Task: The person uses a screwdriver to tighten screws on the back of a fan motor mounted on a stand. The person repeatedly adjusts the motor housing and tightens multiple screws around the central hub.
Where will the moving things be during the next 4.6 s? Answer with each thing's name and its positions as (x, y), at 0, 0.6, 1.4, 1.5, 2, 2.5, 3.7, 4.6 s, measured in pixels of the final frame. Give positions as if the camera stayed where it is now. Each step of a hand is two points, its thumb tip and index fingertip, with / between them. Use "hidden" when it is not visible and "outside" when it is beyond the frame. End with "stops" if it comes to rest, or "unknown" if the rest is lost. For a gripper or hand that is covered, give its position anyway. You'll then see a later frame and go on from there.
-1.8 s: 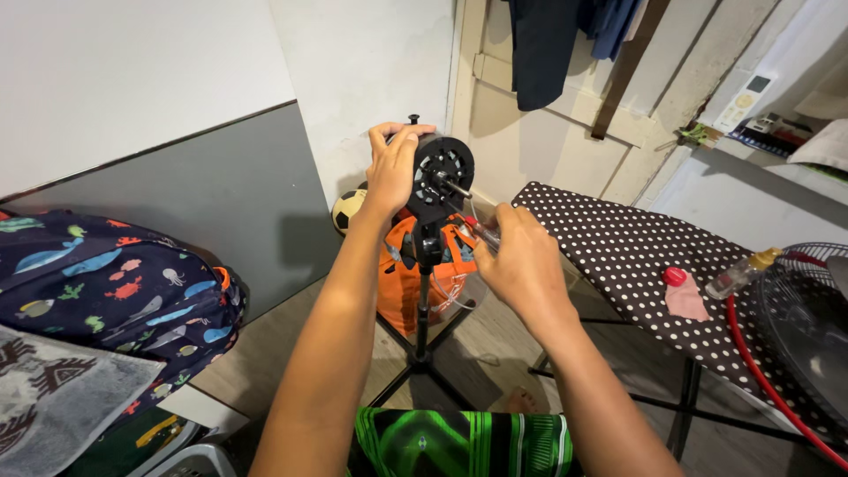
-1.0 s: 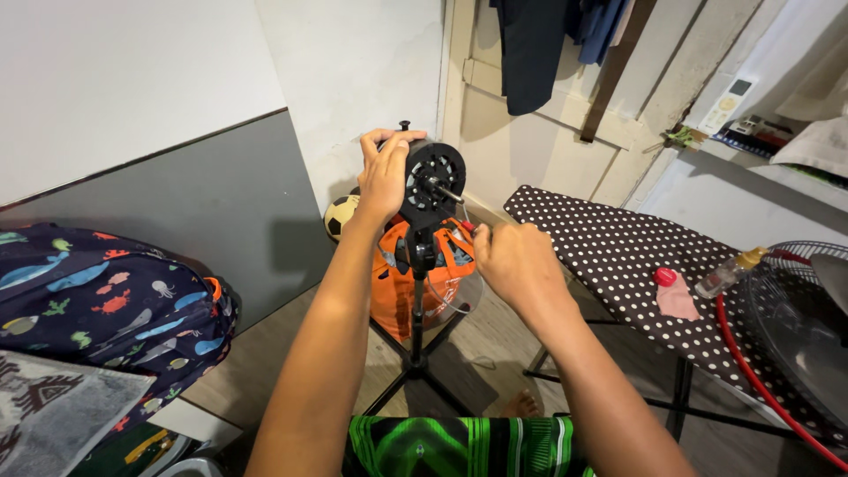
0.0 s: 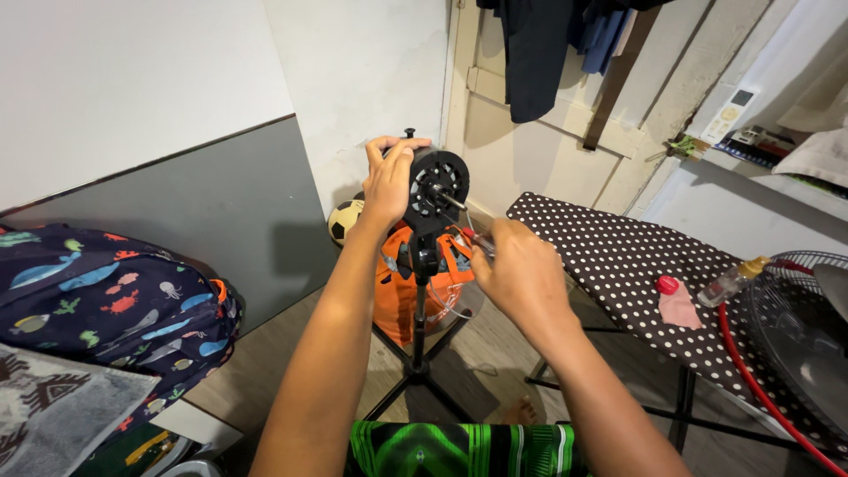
red-collared screwdriver: (472, 237) (458, 231) (451, 229) (450, 225) stops
right hand: (475, 246)/(496, 240) (464, 239)/(475, 236) (455, 234)/(478, 253) (457, 229)/(476, 243) (453, 231)/(476, 240) (460, 216)/(484, 240) (455, 223)/(474, 241) (444, 234)/(475, 230)

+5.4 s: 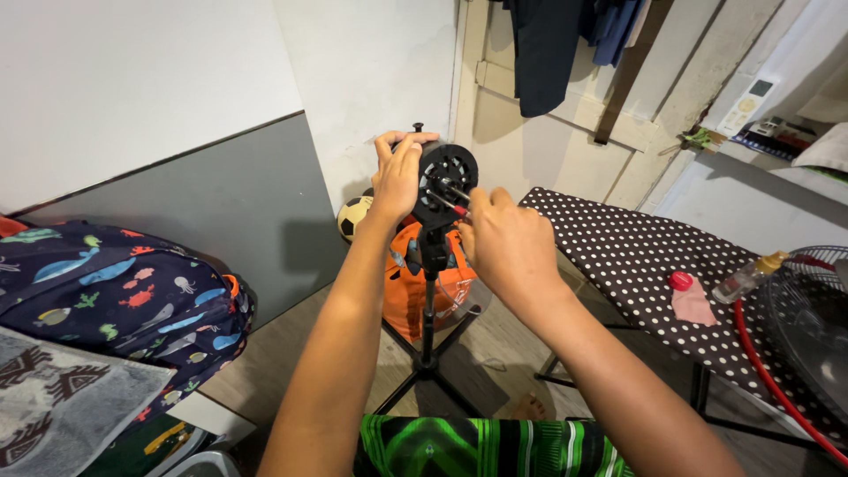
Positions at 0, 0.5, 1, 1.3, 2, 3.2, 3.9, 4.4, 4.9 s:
red-collared screwdriver: (461, 211) (491, 186) (484, 192) (485, 192) (484, 189) (478, 175) (485, 177) stops
right hand: (459, 225)/(483, 217) (500, 190)/(515, 190) (494, 196)/(508, 197) (493, 195)/(508, 197) (491, 196)/(505, 194) (491, 183)/(501, 182) (491, 182)/(532, 197) (493, 190)/(509, 176) (495, 185)/(505, 170)

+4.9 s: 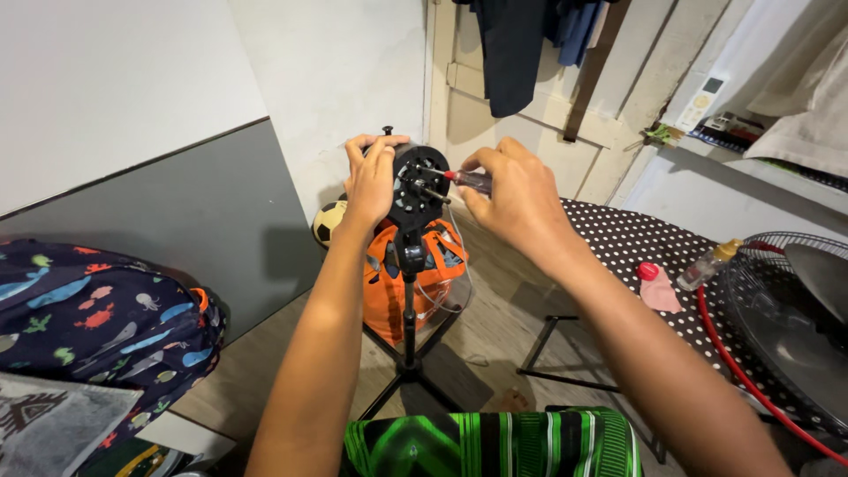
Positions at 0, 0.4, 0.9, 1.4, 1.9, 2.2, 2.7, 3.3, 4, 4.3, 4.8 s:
red-collared screwdriver: (454, 176) (456, 181) (456, 184) (453, 183) (453, 185) (455, 185) (452, 185) (453, 189) (450, 185) (454, 185) (535, 204)
left hand: (384, 151)/(403, 143) (392, 151)/(404, 143) (411, 181)/(399, 144) (410, 178)/(397, 143) (408, 179)/(397, 144) (408, 180)/(398, 142) (409, 179)/(399, 142) (410, 180)/(400, 141) (411, 173)/(408, 166) (412, 171)/(404, 165) (442, 150)/(435, 147)
right hand: (462, 186)/(472, 170) (468, 188)/(492, 195) (456, 197)/(486, 186) (459, 194)/(477, 178) (458, 196)/(488, 198) (469, 203)/(478, 186) (465, 199)/(479, 185) (460, 190)/(482, 200) (455, 194)/(482, 191) (460, 194)/(483, 195) (550, 214)/(561, 216)

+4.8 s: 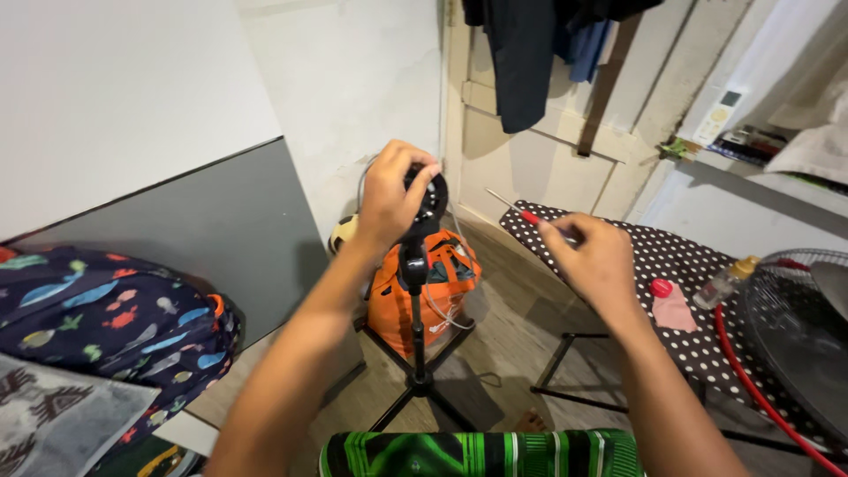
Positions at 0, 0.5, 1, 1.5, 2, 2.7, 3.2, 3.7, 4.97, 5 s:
red-collared screwdriver: (531, 219) (667, 276) (674, 291) (675, 297) (678, 297) (500, 243) (466, 233) stops
small metal screw: hidden (587, 251) (627, 274) (632, 265) hidden hidden hidden hidden hidden hidden
left hand: (436, 166)/(429, 164) (598, 251)/(595, 250) (625, 276)/(628, 272) (630, 268)/(633, 264) (633, 267)/(629, 264) (433, 252)/(416, 239) (431, 232)/(400, 167) (428, 222)/(398, 164) stops
right hand: (545, 228)/(557, 230) (669, 287)/(663, 295) (676, 307)/(676, 311) (679, 311)/(676, 316) (686, 310)/(679, 319) (510, 264)/(518, 249) (476, 249)/(483, 237) (475, 247)/(484, 236) (470, 248)/(479, 232) (470, 248)/(478, 232)

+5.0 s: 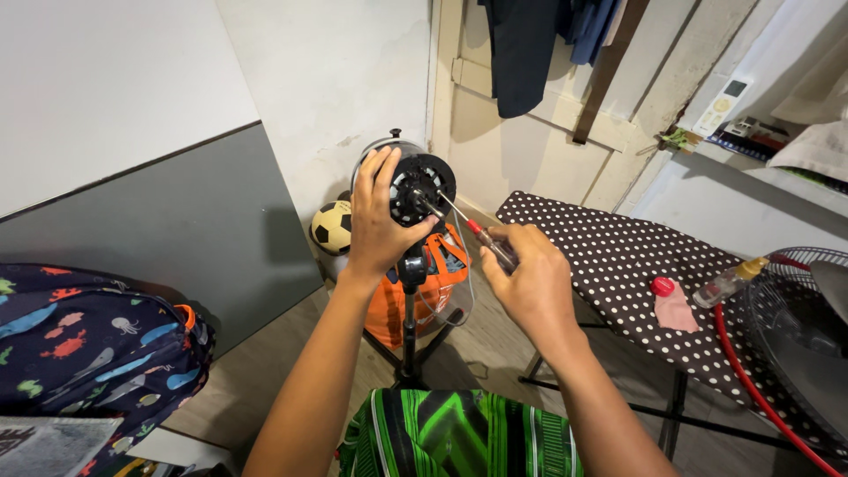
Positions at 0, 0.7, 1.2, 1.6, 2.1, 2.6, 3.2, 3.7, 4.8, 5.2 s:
red-collared screwdriver: (476, 229) (471, 211) (474, 212) stops
left hand: (433, 219)/(396, 152) (435, 214)/(386, 165) (433, 215)/(387, 167) (432, 215)/(387, 166) (434, 218)/(388, 167) (435, 220)/(390, 169) (436, 219)/(390, 170) (437, 217)/(393, 168) (437, 228)/(390, 169) (417, 221)/(381, 170)
right hand: (484, 251)/(493, 233) (477, 224)/(499, 216) (473, 224)/(502, 216) (474, 219)/(507, 214) (493, 211)/(524, 240) (486, 229)/(522, 229) (491, 218)/(522, 241) (491, 220)/(519, 230) (491, 236)/(503, 215) (489, 219)/(511, 229)

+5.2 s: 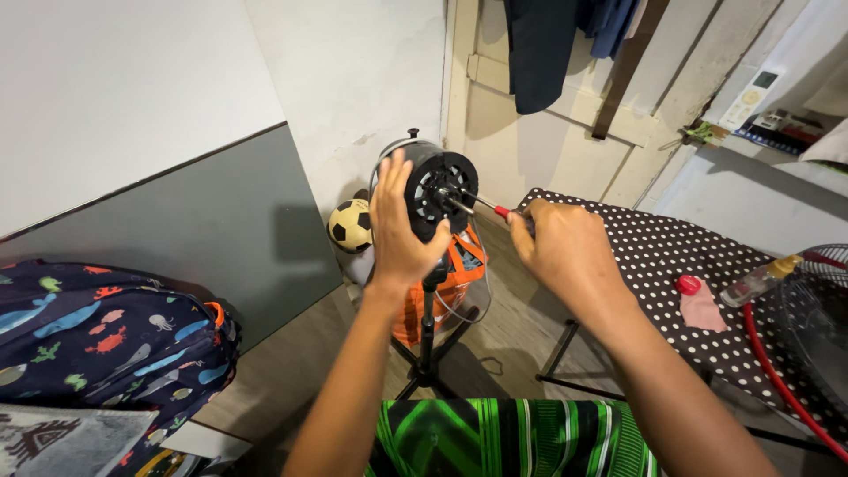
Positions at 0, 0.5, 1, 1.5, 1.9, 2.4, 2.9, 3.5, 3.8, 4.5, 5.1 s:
red-collared screwdriver: (502, 212) (499, 209) (501, 213) (545, 245) (681, 287) (714, 310) (714, 313) (712, 312) (714, 313) (701, 305) (530, 276)
small metal screw: hidden hidden hidden (493, 205) (599, 253) (654, 263) (652, 263) hidden hidden hidden hidden
left hand: (438, 218)/(403, 167) (458, 206)/(469, 202) (459, 194)/(469, 193) (489, 211)/(501, 212) (601, 248)/(601, 251) (659, 262)/(653, 259) (654, 262)/(645, 262) (662, 266)/(681, 248) (651, 261)/(664, 262) (647, 269)/(645, 262) (453, 259)/(404, 246)
right hand: (511, 216)/(533, 225) (510, 234)/(521, 212) (513, 233)/(532, 224) (554, 265)/(567, 249) (687, 305)/(690, 307) (717, 325)/(717, 324) (718, 327)/(721, 325) (715, 327)/(717, 325) (716, 327)/(718, 326) (707, 324)/(701, 330) (546, 295)/(546, 284)

